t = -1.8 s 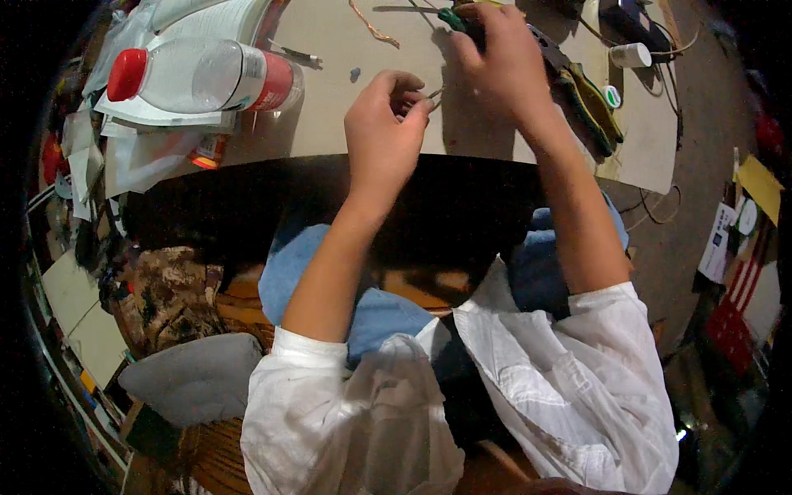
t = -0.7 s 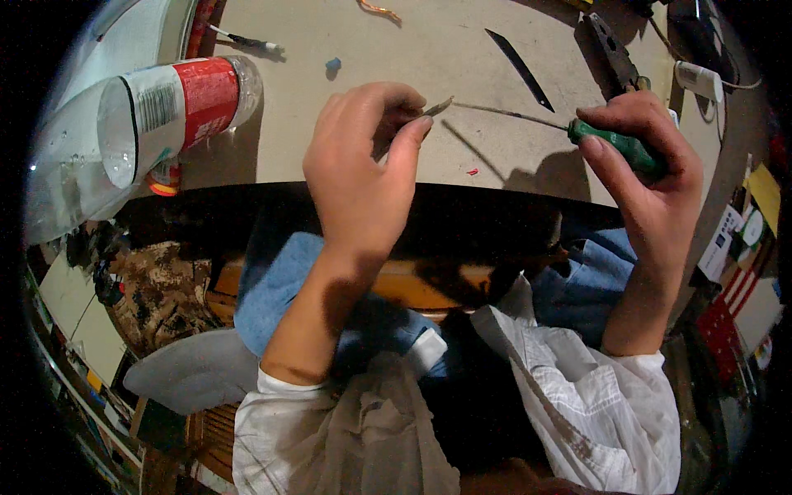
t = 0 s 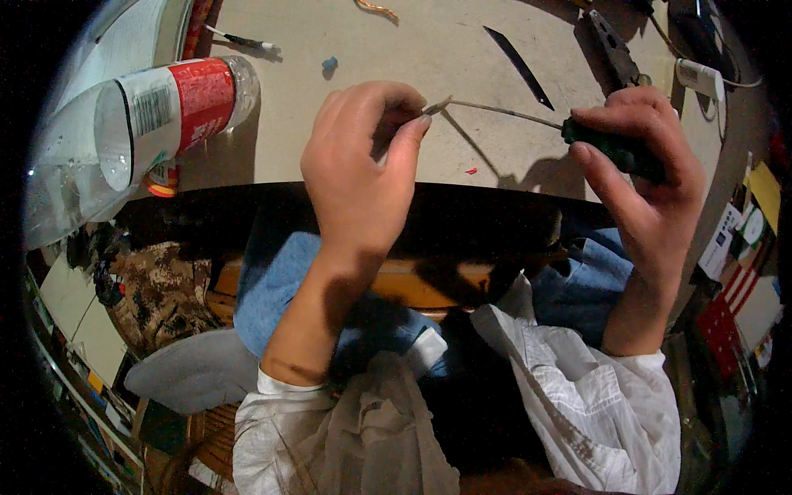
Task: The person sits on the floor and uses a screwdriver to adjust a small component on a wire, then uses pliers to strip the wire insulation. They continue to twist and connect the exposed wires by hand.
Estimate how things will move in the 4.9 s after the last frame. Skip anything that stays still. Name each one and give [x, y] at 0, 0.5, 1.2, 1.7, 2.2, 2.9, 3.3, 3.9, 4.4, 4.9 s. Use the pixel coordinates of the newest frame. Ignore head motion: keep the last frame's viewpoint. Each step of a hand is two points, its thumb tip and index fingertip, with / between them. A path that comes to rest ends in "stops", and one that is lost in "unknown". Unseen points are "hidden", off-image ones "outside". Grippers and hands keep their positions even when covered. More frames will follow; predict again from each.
green-handled screwdriver: [568, 129] [561, 138] [562, 142] [557, 147] [548, 141] [566, 96] [576, 65] stops
black wire with stripped ends: [432, 110] [432, 110] [433, 110] [432, 111] [431, 111] [468, 70] [502, 107] [467, 245] [454, 220] [431, 246]
left hand: [417, 120]/[406, 104] [416, 123]/[409, 107] [417, 117]/[409, 107] [415, 121]/[407, 108] [415, 121]/[407, 108] [464, 87]/[445, 58] [497, 120]/[474, 77] [496, 152]/[520, 137] [482, 133]/[484, 103] [477, 112]/[463, 88]
right hand: [583, 159]/[588, 121] [585, 169]/[583, 133] [581, 174]/[585, 138] [576, 175]/[584, 142] [566, 167]/[576, 135] [559, 77]/[572, 49] [539, 116]/[527, 93] [562, 167]/[534, 150] [531, 133]/[520, 103] [531, 126]/[511, 98]

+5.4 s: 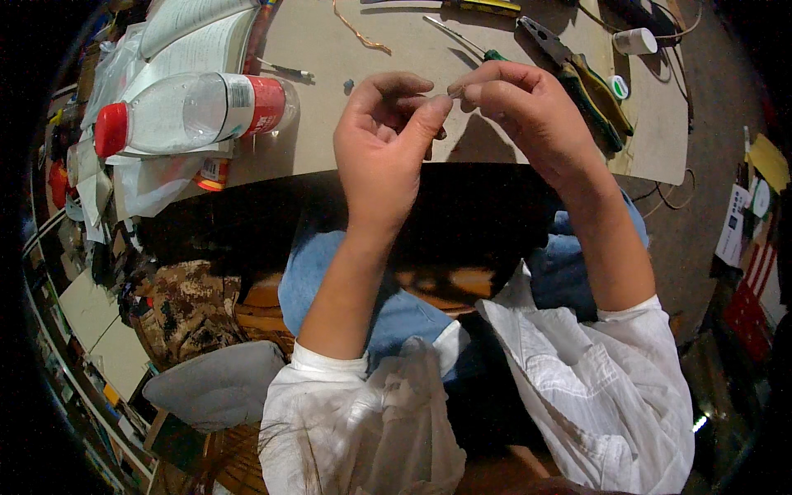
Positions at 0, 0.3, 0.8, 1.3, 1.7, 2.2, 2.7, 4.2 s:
black wire with stripped ends: [450, 97] [419, 186] [430, 183] [433, 178] [431, 188] [424, 187] [457, 121] [448, 118]
left hand: [445, 103]/[425, 85] [439, 99]/[439, 95] [439, 101]/[458, 102] [440, 97]/[450, 97] [431, 105]/[436, 96] [447, 110]/[427, 94] [451, 133]/[431, 106] [442, 129]/[412, 104]
right hand: [474, 95]/[457, 97] [476, 96]/[459, 99] [470, 94]/[460, 105] [474, 90]/[456, 99] [469, 94]/[452, 105] [481, 86]/[464, 103] [486, 91]/[461, 116] [490, 95]/[459, 123]

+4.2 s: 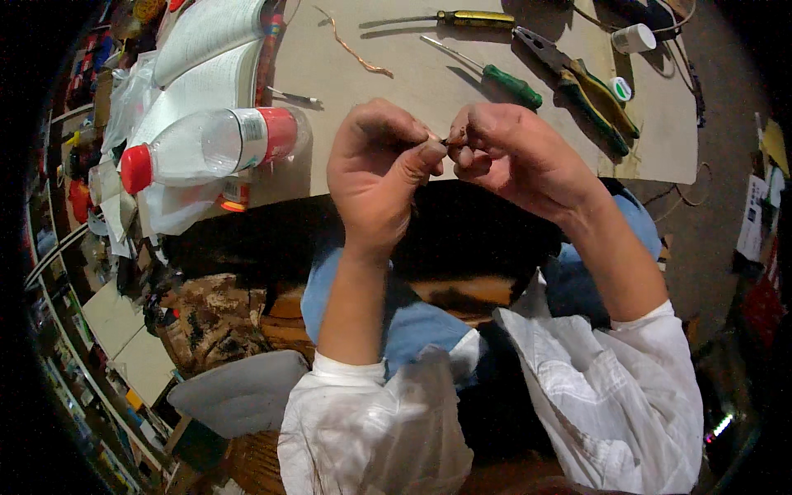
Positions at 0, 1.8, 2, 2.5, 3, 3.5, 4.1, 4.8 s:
black wire with stripped ends: [445, 141] [450, 124] [438, 192] [438, 191] [449, 125] [449, 138] [430, 136] [460, 108]
left hand: [441, 152]/[411, 130] [446, 128]/[425, 121] [438, 121]/[440, 121] [433, 124]/[426, 118] [447, 134]/[421, 104] [442, 136]/[409, 94] [416, 132]/[369, 94] [399, 129]/[363, 108]
right hand: [482, 116]/[456, 145] [477, 116]/[463, 126] [473, 115]/[456, 122] [465, 117]/[451, 119] [469, 133]/[473, 118] [466, 139]/[467, 128] [439, 148]/[446, 142] [463, 108]/[450, 119]

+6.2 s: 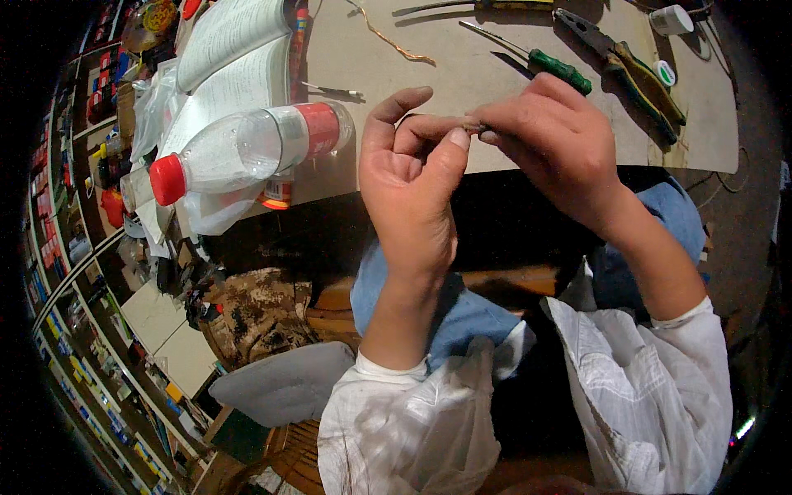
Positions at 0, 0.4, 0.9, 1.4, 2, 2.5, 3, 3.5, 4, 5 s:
black wire with stripped ends: [480, 127] [484, 121] [477, 122] [475, 131] [480, 124] [476, 119] [478, 120] [536, 180] [486, 121] [465, 122]
left hand: [462, 134]/[419, 92] [456, 123]/[414, 92] [461, 127]/[423, 95] [453, 129]/[418, 98] [458, 123]/[427, 96] [456, 121]/[441, 99] [461, 123]/[436, 95] [468, 134]/[453, 91] [457, 124]/[455, 102] [443, 120]/[437, 120]
right hand: [493, 139]/[493, 119] [489, 136]/[497, 119] [489, 136]/[496, 120] [484, 145]/[482, 136] [491, 130]/[478, 152] [489, 129]/[486, 120] [490, 129]/[484, 137] [514, 123]/[509, 174] [508, 130]/[499, 111] [478, 133]/[476, 107]

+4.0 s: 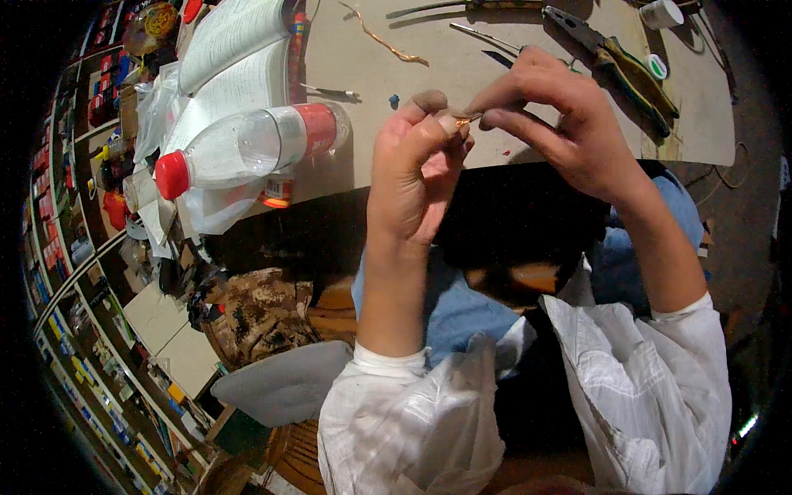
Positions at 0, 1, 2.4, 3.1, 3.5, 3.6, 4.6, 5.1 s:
black wire with stripped ends: [475, 118] [455, 118] [467, 103] [485, 120] [463, 191] [467, 196] [488, 194] [491, 187]
left hand: [447, 121]/[445, 100] [433, 118]/[428, 118] [467, 113]/[426, 85] [468, 127]/[428, 92] [452, 126]/[446, 97] [443, 125]/[455, 102] [456, 122]/[474, 114] [457, 120]/[468, 102]
right hand: [496, 125]/[487, 107] [468, 129]/[464, 104] [486, 105]/[483, 109] [493, 108]/[478, 111] [491, 112]/[471, 114] [491, 114]/[470, 116] [510, 116]/[486, 123] [501, 111]/[486, 115]

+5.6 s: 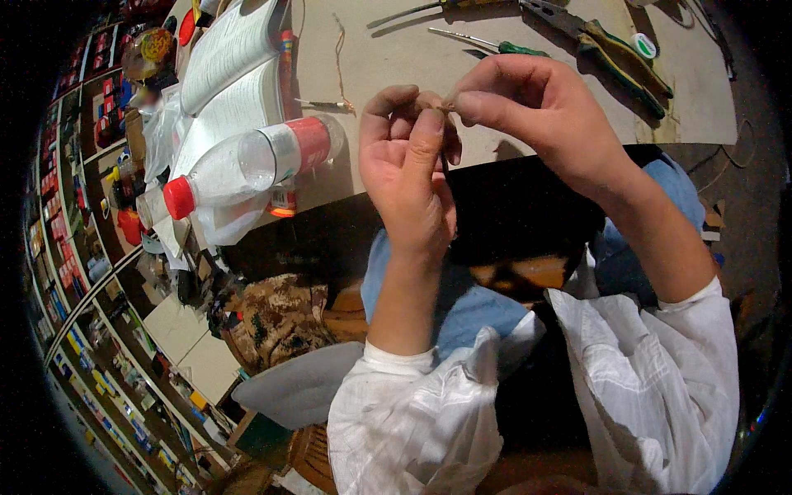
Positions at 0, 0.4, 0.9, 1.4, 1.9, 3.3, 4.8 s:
green-handled screwdriver: [502, 48] [502, 48] [502, 48] [502, 48] [502, 53] [518, 78] [475, 91]
black wire with stripped ends: [444, 161] [440, 114] [450, 117] [450, 171] [419, 151] [441, 113] [454, 116]
left hand: [428, 119]/[409, 89] [425, 116]/[389, 89] [442, 124]/[387, 96] [410, 95]/[418, 75] [404, 91]/[387, 79] [442, 121]/[406, 97] [449, 120]/[417, 99]
right hand: [466, 111]/[456, 112] [463, 114]/[455, 116] [469, 116]/[459, 120] [454, 81]/[449, 65] [517, 71]/[523, 47] [541, 102]/[532, 74] [484, 101]/[481, 106]

